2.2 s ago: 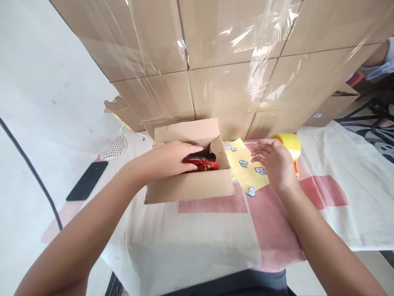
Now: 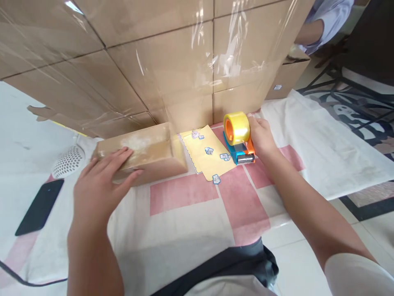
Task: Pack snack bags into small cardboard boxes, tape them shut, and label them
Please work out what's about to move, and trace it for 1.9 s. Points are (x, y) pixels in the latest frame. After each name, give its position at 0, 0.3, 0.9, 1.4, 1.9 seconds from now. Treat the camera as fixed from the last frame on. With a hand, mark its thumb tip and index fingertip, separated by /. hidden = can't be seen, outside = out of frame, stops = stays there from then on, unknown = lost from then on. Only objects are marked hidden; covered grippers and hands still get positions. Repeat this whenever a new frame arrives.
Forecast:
small cardboard box with old tape marks: (143, 155) (118, 159) stops
orange and blue tape dispenser with yellow tape roll: (239, 138) (244, 135) (239, 139) (223, 149) (222, 150)
left hand: (139, 168)/(131, 149) (167, 185)/(166, 166) (219, 176)/(220, 167) (222, 183)/(216, 167) (216, 182)/(219, 172)
right hand: (246, 110)/(245, 128) (260, 105)/(251, 127) (254, 111)/(248, 133) (237, 126)/(234, 147) (235, 123)/(233, 146)

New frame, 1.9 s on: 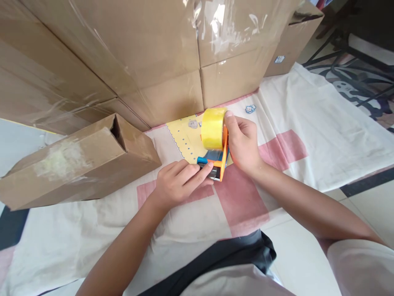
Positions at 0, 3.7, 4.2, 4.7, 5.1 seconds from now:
orange and blue tape dispenser with yellow tape roll: (214, 142) hidden hidden hidden (221, 130)
left hand: (209, 179)/(212, 168) (193, 158)/(210, 170) (197, 162)/(208, 175) (206, 171)/(207, 178) (214, 177)/(217, 183)

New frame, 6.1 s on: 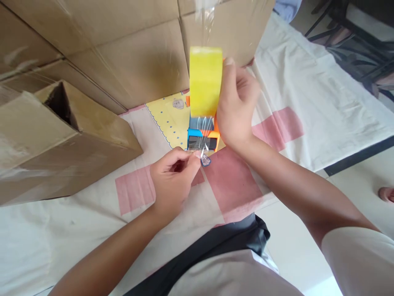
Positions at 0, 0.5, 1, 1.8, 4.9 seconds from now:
orange and blue tape dispenser with yellow tape roll: (205, 100) (184, 114) (188, 125) (107, 63) (137, 112)
left hand: (197, 153)/(195, 169) (187, 172)/(187, 187) (192, 205)/(192, 226) (161, 148)/(172, 152) (151, 144)/(162, 149)
right hand: (231, 49)/(233, 95) (206, 50)/(211, 99) (207, 54)/(217, 103) outside/(153, 33) (120, 67)/(112, 82)

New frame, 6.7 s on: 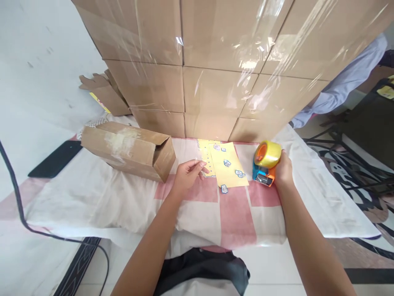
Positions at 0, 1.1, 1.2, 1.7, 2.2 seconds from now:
strip of clear tape: (200, 167) (127, 143) (132, 120) (128, 133) (137, 141)
left hand: (205, 162)/(206, 167) (120, 147)/(117, 149) (79, 144)/(76, 146) (122, 154)/(121, 143) (139, 164)/(143, 152)
right hand: (281, 150)/(269, 153) (137, 133)/(143, 139) (144, 116)/(151, 124) (139, 130)/(146, 137) (147, 145)/(161, 129)

